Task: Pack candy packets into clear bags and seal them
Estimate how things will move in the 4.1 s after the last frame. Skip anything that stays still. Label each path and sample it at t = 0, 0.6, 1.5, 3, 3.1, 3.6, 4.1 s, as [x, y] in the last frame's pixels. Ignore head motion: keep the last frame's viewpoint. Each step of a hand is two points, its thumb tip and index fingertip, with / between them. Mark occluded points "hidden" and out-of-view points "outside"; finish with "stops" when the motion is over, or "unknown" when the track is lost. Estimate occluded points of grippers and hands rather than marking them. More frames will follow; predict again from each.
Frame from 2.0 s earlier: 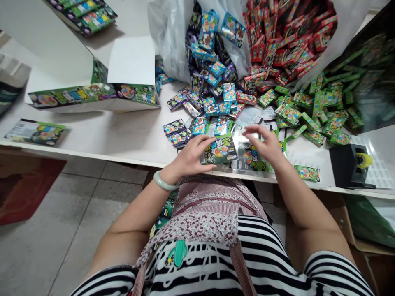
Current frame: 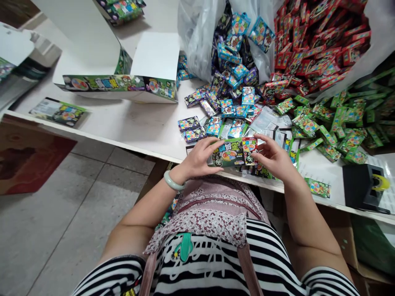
green and black printed candy bag: [227, 154] [225, 153] [176, 163] [217, 158] [217, 160] [216, 155] [220, 161]
purple candy packet: [194, 135] [194, 135] [193, 136] [242, 159] [241, 161] [247, 144] [238, 159]
left hand: [222, 171]/[225, 141] [221, 171]/[222, 141] [177, 181]/[172, 152] [209, 176]/[215, 147] [210, 177]/[216, 148] [209, 174]/[214, 145] [212, 178]/[216, 149]
right hand: [251, 156]/[252, 138] [239, 156]/[238, 146] [198, 140]/[200, 131] [249, 169]/[236, 153] [248, 170]/[235, 155] [250, 158]/[239, 140] [237, 171]/[229, 149]

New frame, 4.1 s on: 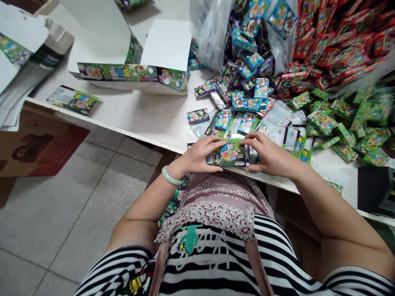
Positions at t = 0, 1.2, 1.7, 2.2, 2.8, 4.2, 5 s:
green and black printed candy bag: [230, 155] [210, 144] [220, 147] [228, 149] [231, 154] [242, 171] [243, 178]
blue candy packet: [254, 104] [241, 97] [266, 133] [269, 141] [262, 148] hidden hidden
left hand: [220, 171]/[227, 142] [208, 164]/[207, 133] [214, 166]/[217, 137] [222, 167]/[227, 138] [222, 172]/[231, 143] [240, 162]/[234, 136] [240, 151]/[240, 144]
right hand: [247, 167]/[239, 143] [237, 96]/[238, 90] [266, 121]/[268, 117] [267, 153]/[262, 130] [260, 160]/[249, 140] [260, 155]/[267, 141] [260, 157]/[261, 153]

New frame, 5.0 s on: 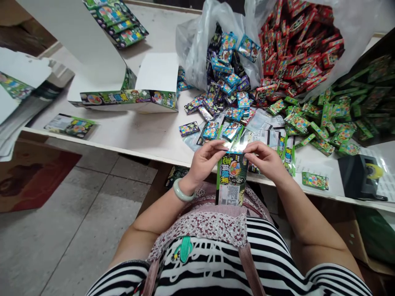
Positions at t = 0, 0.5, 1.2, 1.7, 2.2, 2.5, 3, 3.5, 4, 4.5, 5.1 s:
green and black printed candy bag: [232, 177] [231, 176] [229, 177] [229, 177] [243, 174] [240, 174] [241, 175] [243, 175] [232, 174] [229, 176] outside
left hand: [226, 153]/[226, 147] [232, 151]/[227, 152] [228, 152]/[226, 155] [227, 160]/[227, 152] [231, 154]/[231, 150] [230, 151]/[229, 147] [230, 152]/[230, 147] [237, 154]/[233, 152] [234, 154]/[232, 154] [235, 163]/[231, 150] [53, 50]/[44, 35]
right hand: [244, 156]/[246, 153] [237, 154]/[244, 153] [240, 161]/[240, 159] [240, 160]/[241, 159] [251, 159]/[246, 154] [303, 155]/[301, 154] [299, 159]/[299, 160] [292, 147]/[294, 152] [233, 152]/[243, 153] [233, 154]/[238, 152] [157, 110]/[146, 90]

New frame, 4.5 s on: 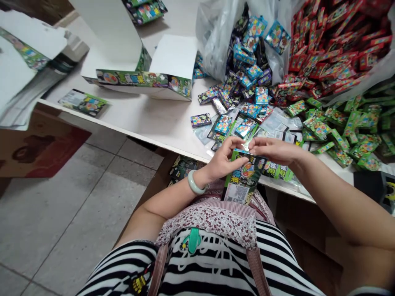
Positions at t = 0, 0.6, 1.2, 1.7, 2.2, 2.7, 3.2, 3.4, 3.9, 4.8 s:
green and black printed candy bag: [243, 177] outside [165, 116] [173, 110] [174, 107] stops
open cardboard display box: [170, 75] [167, 71] [172, 100] [175, 99] [172, 92] stops
green and black printed candy bag: hidden hidden hidden hidden [277, 122] [277, 122] [274, 122] [282, 120] [288, 146] [248, 158]
left hand: [248, 163]/[246, 149] [77, 17]/outside [168, 128]/[173, 116] [177, 121]/[179, 108] [213, 138]/[216, 131] [261, 164]/[268, 152] [262, 165]/[266, 151] [262, 163]/[266, 150] [268, 159]/[273, 147] [245, 146]/[244, 150]
right hand: [248, 154]/[253, 152] [174, 97]/[165, 74] [183, 142]/[182, 140] [189, 137]/[191, 138] [255, 142]/[254, 136] [268, 123]/[278, 114] [278, 117]/[275, 117] [291, 130]/[286, 133] [299, 174]/[297, 176] [266, 156]/[265, 155]

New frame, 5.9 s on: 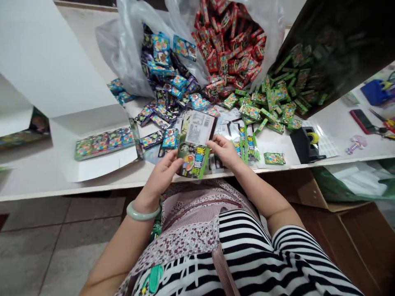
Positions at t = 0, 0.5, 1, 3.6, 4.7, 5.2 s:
green and black printed candy bag: [195, 145] [196, 163] [203, 177] [201, 140] [211, 136] [211, 136]
green candy packet: [274, 158] [274, 158] [274, 158] [274, 158] [287, 152] [290, 152]
left hand: [183, 157]/[186, 153] [182, 151]/[181, 139] [189, 162]/[190, 156] [186, 127]/[187, 123] [266, 172]/[275, 164] [267, 172]/[274, 166]
right hand: [201, 145]/[207, 146] [205, 170]/[205, 164] [212, 160]/[211, 158] [268, 146]/[265, 143] [282, 148]/[283, 144] [289, 144]/[291, 137]

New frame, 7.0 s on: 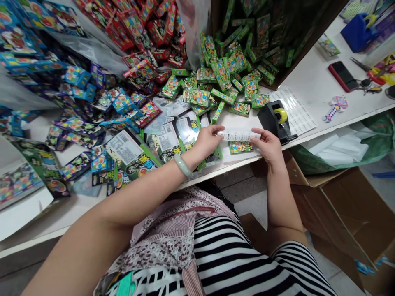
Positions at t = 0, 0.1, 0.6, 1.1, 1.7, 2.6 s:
right hand: [249, 138]/[251, 130] [249, 138]/[251, 130] [250, 132]/[251, 131] [251, 131]/[255, 129] [251, 128]/[255, 127] [247, 130]/[250, 133]

